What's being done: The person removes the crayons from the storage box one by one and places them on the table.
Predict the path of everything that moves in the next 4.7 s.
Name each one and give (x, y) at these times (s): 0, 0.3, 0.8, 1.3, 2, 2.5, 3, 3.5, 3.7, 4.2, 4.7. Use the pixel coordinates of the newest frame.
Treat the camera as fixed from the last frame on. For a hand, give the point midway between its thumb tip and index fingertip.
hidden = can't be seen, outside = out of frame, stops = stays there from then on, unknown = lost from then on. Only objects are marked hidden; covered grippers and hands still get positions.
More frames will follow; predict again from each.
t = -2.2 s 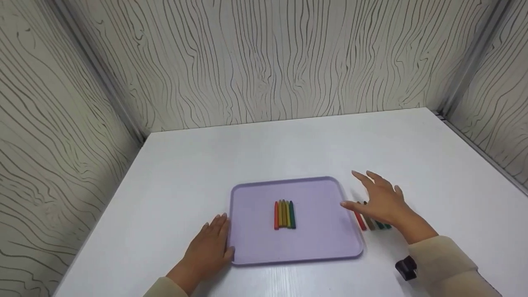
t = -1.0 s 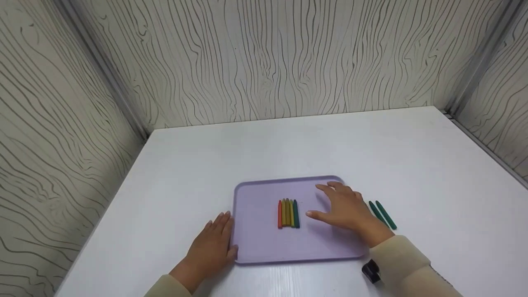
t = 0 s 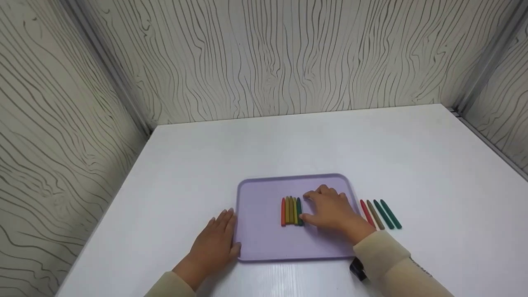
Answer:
dark green crayon: (299, 211) (299, 211) (298, 210) (297, 208) (315, 198) (344, 192) (376, 193) (396, 202) (398, 206) (399, 212) (400, 214)
right hand: (309, 213) (305, 214) (303, 214) (304, 216) (322, 205) (350, 199) (381, 200) (401, 209) (403, 212) (404, 217) (405, 218)

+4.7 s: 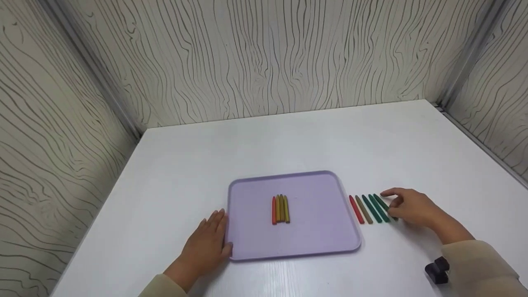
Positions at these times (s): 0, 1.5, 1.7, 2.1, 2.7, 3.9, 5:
right hand: (392, 211) (369, 183) (358, 183) (340, 185) (311, 194) (292, 211) (296, 217)

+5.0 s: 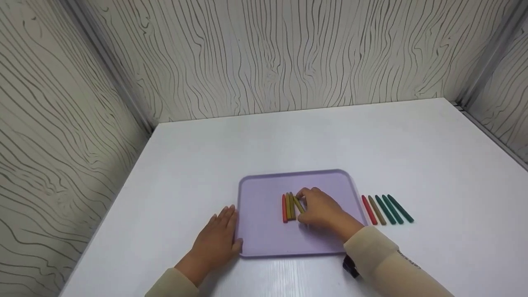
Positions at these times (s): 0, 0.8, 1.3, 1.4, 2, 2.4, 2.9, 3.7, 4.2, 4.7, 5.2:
yellow crayon: (299, 206) (301, 203) (321, 189) (329, 187) (362, 184) (386, 188) (401, 198) (408, 207) stops
right hand: (306, 215) (309, 211) (330, 198) (337, 197) (369, 193) (392, 197) (406, 206) (414, 214) (418, 198) (409, 183) (381, 179)

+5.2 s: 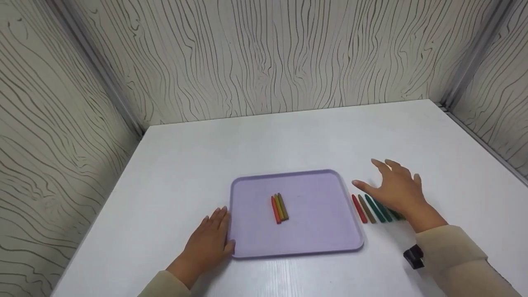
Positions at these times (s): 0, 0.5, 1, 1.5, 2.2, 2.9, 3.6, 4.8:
brown crayon: (284, 206) (284, 206) (284, 206) (284, 206) (284, 206) (285, 206) (287, 205) (327, 189)
right hand: (370, 178) (343, 181) (318, 187) (300, 194) (287, 206) (290, 211) (295, 213) (333, 196)

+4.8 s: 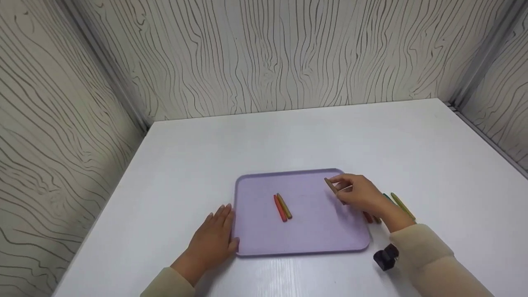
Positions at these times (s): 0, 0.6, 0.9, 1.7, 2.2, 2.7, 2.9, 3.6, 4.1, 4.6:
brown crayon: (333, 188) (373, 186) (389, 189) (408, 201) (410, 206) stops
right hand: (339, 195) (378, 194) (393, 197) (409, 205) (413, 210) (418, 205) (420, 199) (391, 183) (360, 183) (336, 183)

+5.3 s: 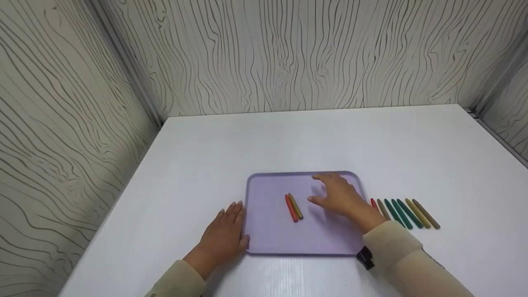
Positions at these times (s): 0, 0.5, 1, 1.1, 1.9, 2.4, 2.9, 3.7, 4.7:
yellow crayon: (295, 206) (295, 206) (295, 204) (295, 204) (296, 202) (308, 188) (339, 185) (404, 193) (433, 210)
right hand: (318, 194) (303, 204) (302, 210) (301, 212) (302, 208) (315, 195) (345, 191) (407, 199) (437, 218)

